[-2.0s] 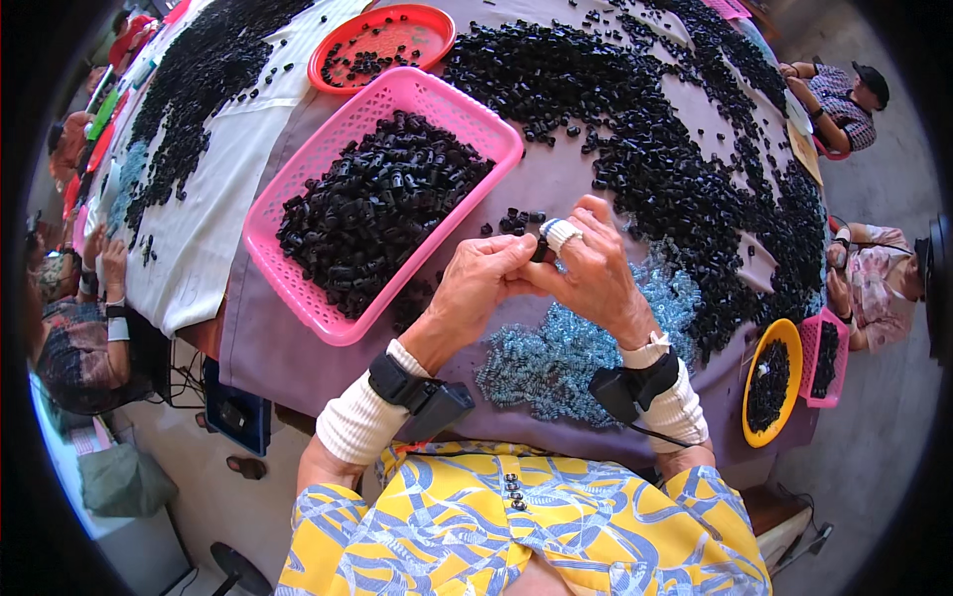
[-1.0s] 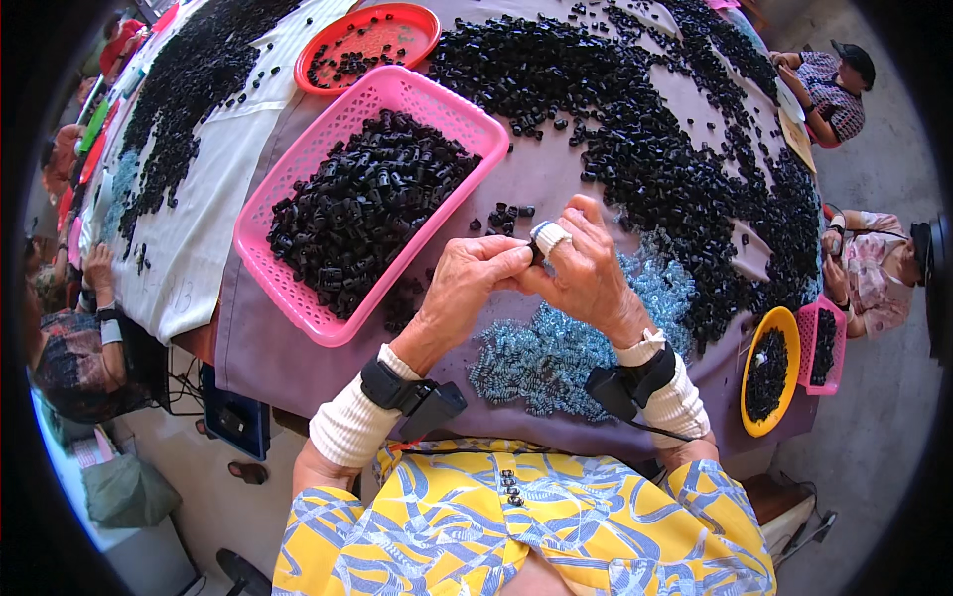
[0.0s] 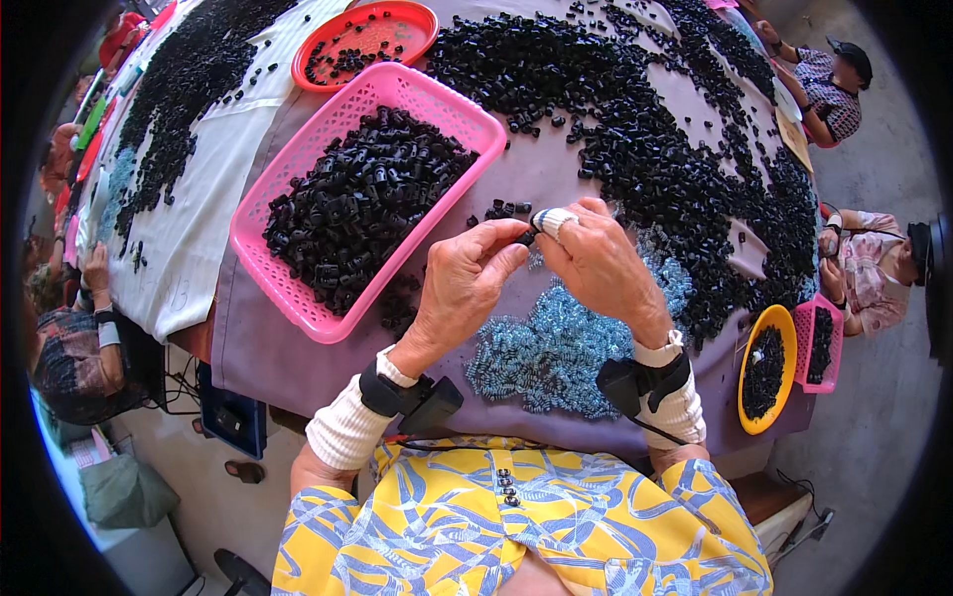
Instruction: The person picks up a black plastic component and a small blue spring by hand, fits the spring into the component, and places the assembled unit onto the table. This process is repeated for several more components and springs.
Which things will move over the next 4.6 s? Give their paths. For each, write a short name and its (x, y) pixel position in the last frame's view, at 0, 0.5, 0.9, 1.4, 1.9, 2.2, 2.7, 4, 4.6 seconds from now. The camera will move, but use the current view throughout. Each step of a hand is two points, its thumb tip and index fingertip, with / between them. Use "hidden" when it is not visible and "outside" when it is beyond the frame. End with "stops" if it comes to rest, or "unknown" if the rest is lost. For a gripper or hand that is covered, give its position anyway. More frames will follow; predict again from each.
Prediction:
small black plastic clip part: hidden hidden hidden hidden hidden hidden hidden (533, 217) (522, 236)
left hand: (518, 248)/(521, 228) (515, 247)/(523, 235) (518, 235)/(527, 228) (519, 235)/(528, 238) (520, 245)/(533, 251) unknown
right hand: (543, 241)/(552, 247) (543, 252)/(547, 251) (527, 256)/(541, 240) (521, 250)/(545, 236) (522, 256)/(545, 244) (523, 259)/(544, 249) (523, 255)/(547, 247) (537, 222)/(541, 212) (527, 244)/(526, 224)

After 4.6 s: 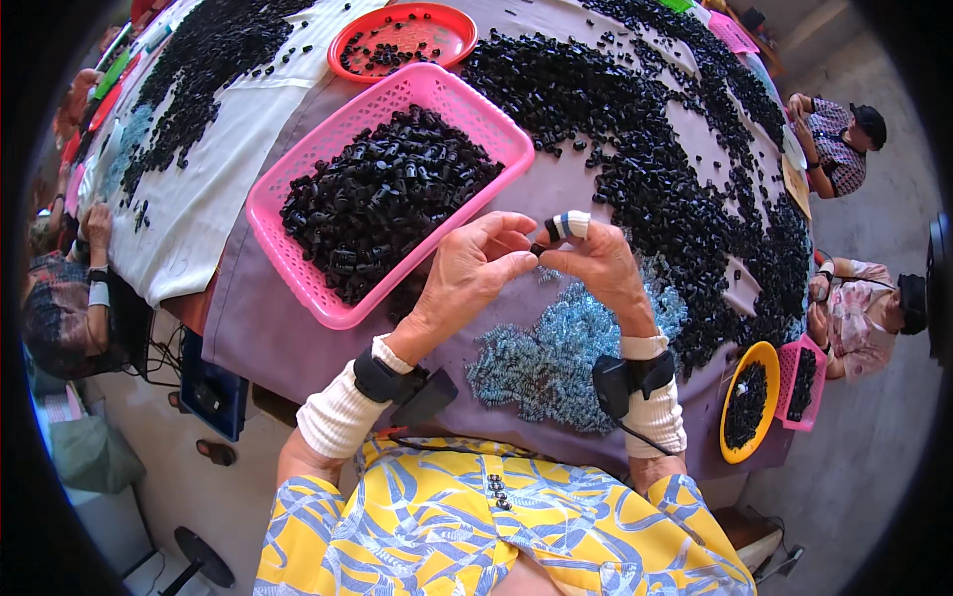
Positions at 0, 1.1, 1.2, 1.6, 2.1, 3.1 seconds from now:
small black plastic clip part: (538, 249) (518, 255) (523, 259) (520, 264) (481, 195) (492, 205)
left hand: (529, 256)/(529, 233) (518, 265)/(514, 252) (522, 268)/(519, 255) (520, 274)/(522, 259) (481, 209)/(481, 189) (489, 216)/(489, 201)
right hand: (542, 257)/(542, 238) (554, 271)/(558, 262) (547, 269)/(552, 260) (533, 272)/(540, 254) (525, 232)/(532, 219) (531, 232)/(535, 221)

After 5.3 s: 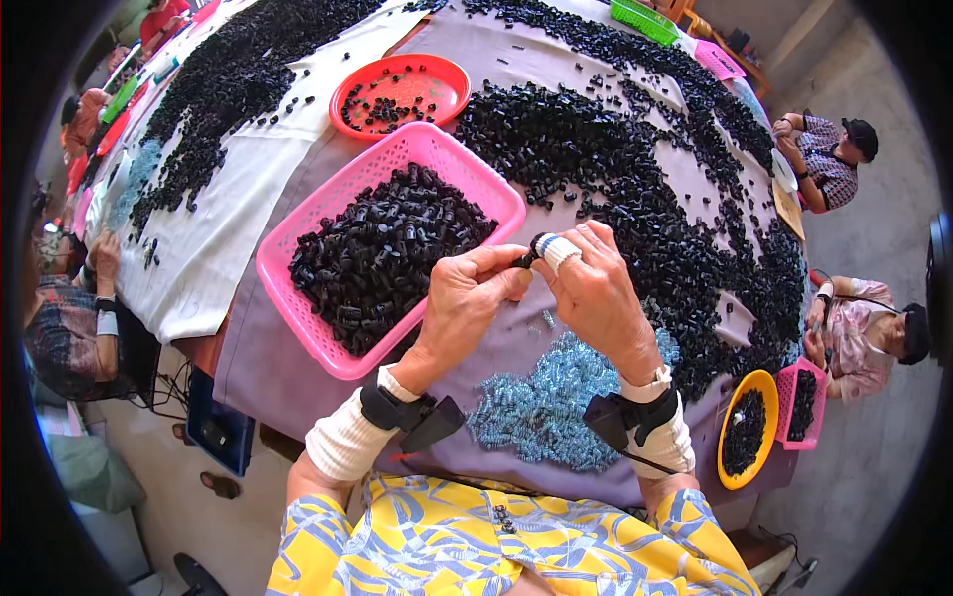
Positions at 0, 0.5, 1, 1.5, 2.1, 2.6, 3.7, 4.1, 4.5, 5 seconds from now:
small black plastic clip part: (524, 259) (519, 263) (517, 269) (520, 276) (524, 281) (528, 277) (525, 285) (522, 286) (523, 290) hidden
small black plastic clip part: (536, 246) (533, 256) (530, 261) (530, 271) (534, 277) (536, 270) (527, 275) (522, 277) (524, 283) hidden
left hand: (523, 272)/(528, 253) (517, 278)/(524, 255) (510, 282)/(522, 260) (516, 288)/(523, 269) (517, 291)/(526, 275) (516, 289)/(528, 267) (511, 278)/(531, 293) (503, 270)/(530, 286) (510, 279)/(529, 298) (443, 249)/(467, 258)
right hand: (545, 266)/(546, 260) (541, 266)/(548, 263) (544, 279)/(545, 272) (542, 291)/(545, 282) (543, 294)/(548, 286) (540, 294)/(545, 289) (523, 296)/(540, 290) (517, 298)/(535, 295) (521, 301)/(536, 299) (523, 300)/(543, 273)

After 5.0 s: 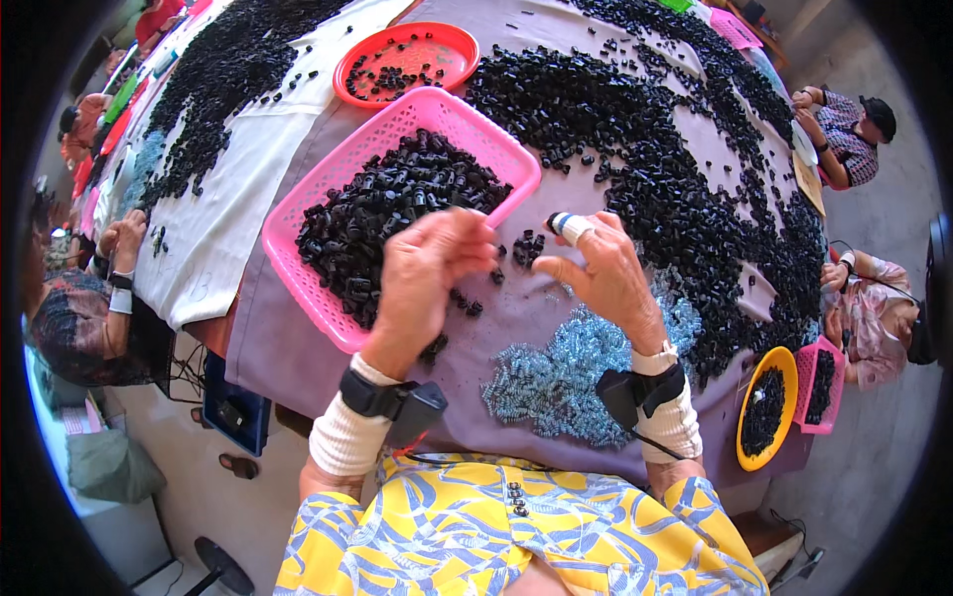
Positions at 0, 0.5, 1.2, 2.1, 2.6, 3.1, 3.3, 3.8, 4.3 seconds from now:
small black plastic clip part: hidden hidden (503, 257) (525, 263) (530, 279) (508, 253) (504, 255) (495, 235) (511, 241)
small blue spring: hidden hidden hidden hidden (539, 278) (515, 254) (510, 255) hidden hidden
left hand: (452, 214)/(478, 223) (412, 217)/(443, 229) (479, 250)/(493, 252) (522, 277)/(526, 259) (529, 289)/(532, 271) (505, 264)/(510, 243) (504, 264)/(508, 242) (493, 246)/(497, 230) (508, 251)/(513, 238)
right hand: (539, 266)/(559, 238) (543, 261)/(548, 252) (512, 277)/(520, 273) (557, 300)/(558, 298) (545, 279)/(549, 267) (522, 258)/(520, 235) (516, 251)/(518, 224) (530, 260)/(538, 256) (538, 266)/(537, 261)

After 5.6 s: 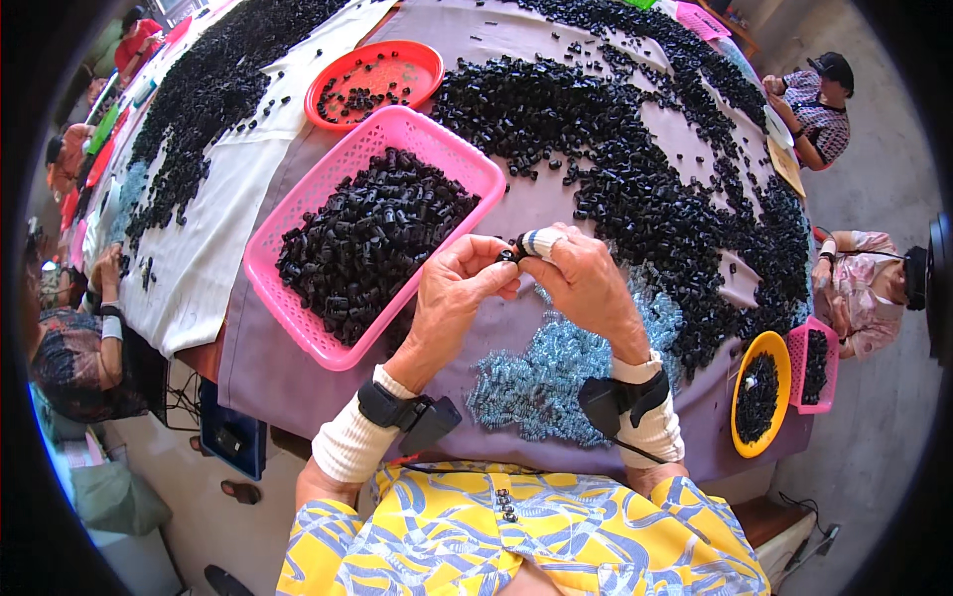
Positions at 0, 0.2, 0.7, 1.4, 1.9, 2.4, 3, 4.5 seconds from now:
small black plastic clip part: (520, 247) (526, 249) (525, 248) (508, 251) (500, 258) (510, 261) (513, 265) (516, 266)
left hand: (508, 264)/(509, 252) (514, 267)/(514, 254) (513, 265)/(517, 252) (496, 270)/(499, 251) (490, 276)/(494, 255) (497, 280)/(501, 262) stops
right hand: (529, 263)/(532, 257) (535, 268)/(538, 261) (531, 260)/(542, 251) (517, 267)/(524, 264) (512, 280)/(517, 271) (521, 278)/(527, 278) stops

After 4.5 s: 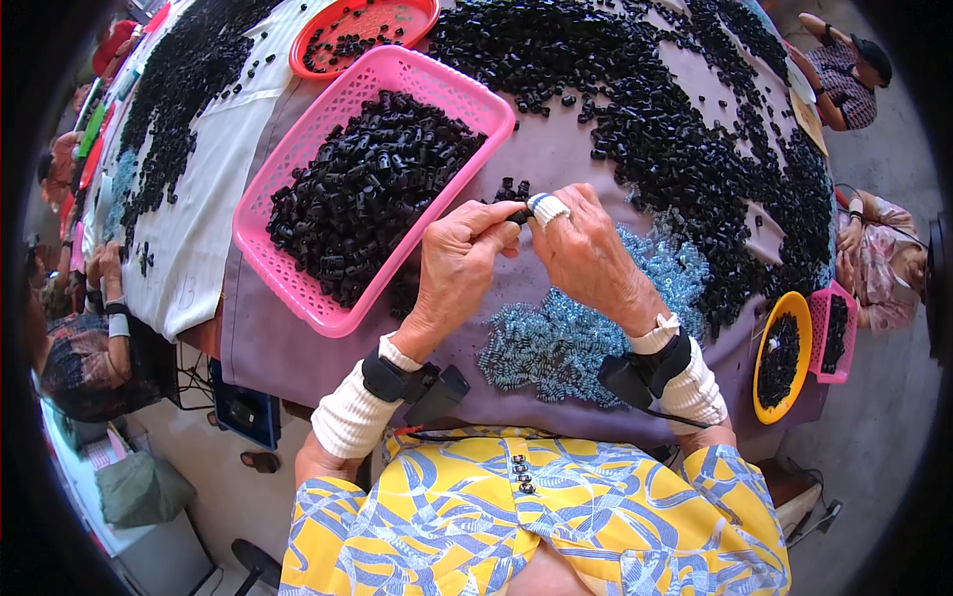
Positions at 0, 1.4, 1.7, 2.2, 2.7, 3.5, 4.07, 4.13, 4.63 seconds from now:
small black plastic clip part: (520, 216) (520, 221) (524, 221) (522, 223) (530, 228) (534, 235) hidden hidden hidden
left hand: (511, 230)/(521, 209) (502, 214)/(522, 218) (504, 213)/(530, 222) (501, 214)/(526, 221) (511, 217)/(532, 227) (510, 229)/(527, 235) (373, 181)/(407, 194) (384, 183)/(413, 194) (429, 196)/(450, 202)
right hand: (537, 233)/(543, 228) (517, 233)/(534, 220) (516, 237)/(536, 221) (514, 239)/(535, 222) (521, 238)/(543, 235) (514, 250)/(541, 228) (517, 235)/(528, 227) (523, 219)/(533, 212) (523, 204)/(523, 199)

